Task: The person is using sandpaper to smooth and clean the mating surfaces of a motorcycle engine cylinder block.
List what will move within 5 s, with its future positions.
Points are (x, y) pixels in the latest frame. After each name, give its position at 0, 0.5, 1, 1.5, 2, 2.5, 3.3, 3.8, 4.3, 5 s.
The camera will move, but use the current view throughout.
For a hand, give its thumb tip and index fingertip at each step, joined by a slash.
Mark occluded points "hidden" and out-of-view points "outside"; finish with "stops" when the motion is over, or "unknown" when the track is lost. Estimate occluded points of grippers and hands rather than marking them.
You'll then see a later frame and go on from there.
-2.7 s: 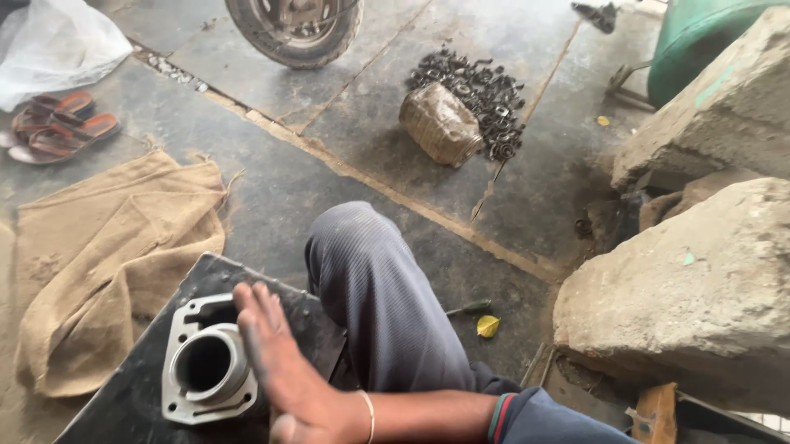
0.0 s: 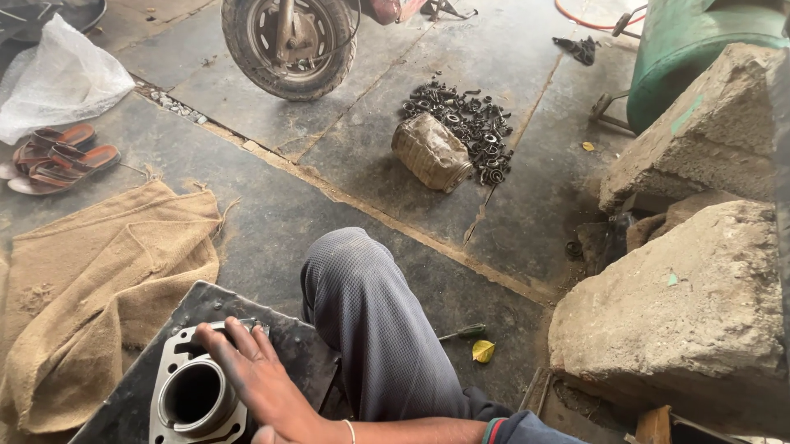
right hand: (254, 426)/(220, 339) (196, 412)/(184, 351) (229, 388)/(215, 321) (242, 438)/(217, 345) outside/(181, 436) (194, 441)/(204, 422) outside/(173, 401) (177, 433)/(182, 393) outside/(179, 408) (234, 406)/(230, 370)

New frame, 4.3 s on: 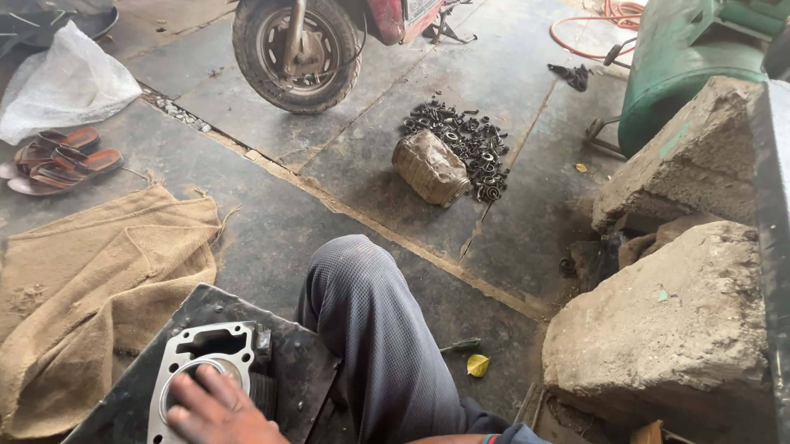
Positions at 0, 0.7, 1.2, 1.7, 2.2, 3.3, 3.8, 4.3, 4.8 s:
green sandpaper piece: hidden hidden hidden hidden outside (266, 397) (200, 418) (185, 412) (207, 413)
left hand: (206, 417)/(159, 375) (260, 384)/(235, 356) unknown
right hand: outside/(179, 409) (237, 407)/(233, 370) (217, 430)/(199, 366) (222, 440)/(227, 389) (315, 422)/(276, 375) (261, 395)/(249, 378) outside/(208, 409) outside/(205, 397) outside/(216, 402)

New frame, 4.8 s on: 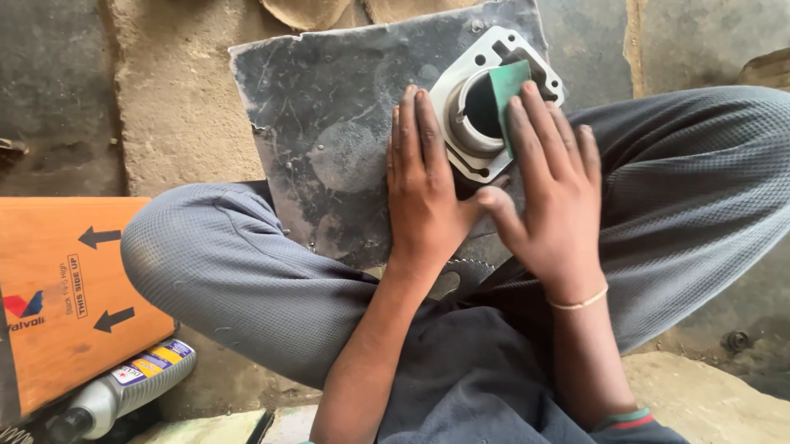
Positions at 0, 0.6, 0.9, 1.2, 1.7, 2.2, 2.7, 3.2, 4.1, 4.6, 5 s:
green sandpaper piece: (510, 94) (509, 98) (519, 92) (504, 77) (505, 99) (502, 102) (515, 96) (514, 65) (499, 65) (516, 42) (508, 49)
left hand: (492, 172)/(418, 93) (502, 172)/(415, 89) (505, 175)/(413, 91) (492, 172)/(415, 91) (502, 172)/(415, 91) (504, 174)/(417, 91) (507, 173)/(418, 89) (508, 169)/(421, 91) (489, 149)/(423, 92) (507, 163)/(427, 87) (491, 156)/(415, 92)
right hand: (467, 178)/(516, 93) (474, 172)/(516, 94) (478, 168)/(526, 93) (465, 158)/(514, 83) (485, 141)/(518, 110) (496, 151)/(500, 104) (521, 148)/(520, 100) (507, 146)/(523, 67) (445, 149)/(492, 50) (476, 134)/(495, 51) (457, 143)/(483, 63)

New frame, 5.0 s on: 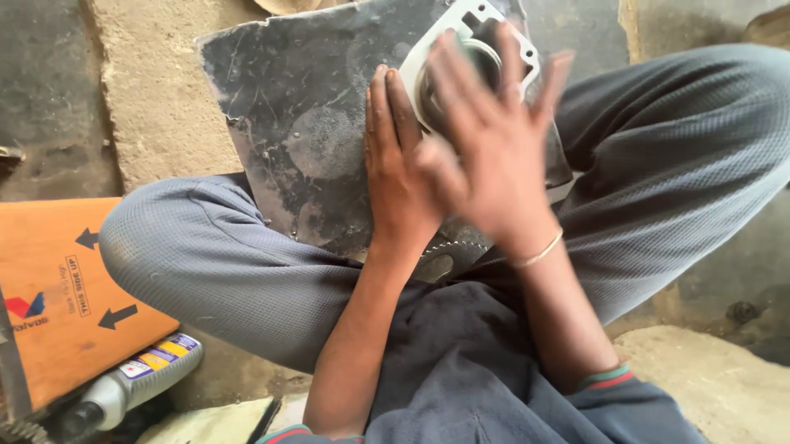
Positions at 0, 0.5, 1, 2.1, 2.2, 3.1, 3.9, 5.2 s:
green sandpaper piece: (475, 27) (465, 37) (456, 47) hidden hidden (485, 47) hidden hidden
left hand: (471, 140)/(388, 78) (486, 154)/(392, 81) (462, 138)/(391, 81) (464, 144)/(390, 86) (470, 155)/(392, 86) (473, 156)/(390, 87) (480, 155)/(392, 88) (486, 162)/(397, 85)
right hand: (428, 126)/(453, 44) (449, 117)/(468, 37) (417, 146)/(456, 55) (427, 144)/(455, 58) (435, 134)/(464, 51) (434, 134)/(456, 58) (418, 133)/(429, 55) (418, 110)/(417, 53)

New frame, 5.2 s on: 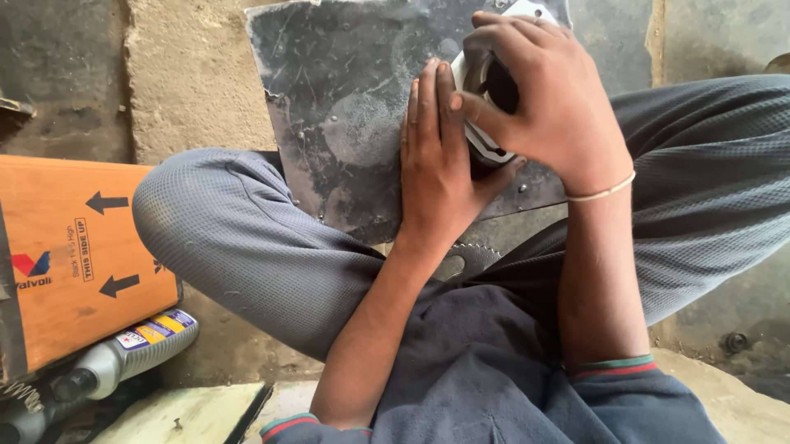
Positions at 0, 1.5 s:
left hand: (518, 159)/(443, 71) (533, 166)/(449, 65)
right hand: (465, 97)/(473, 38) (505, 88)/(495, 49)

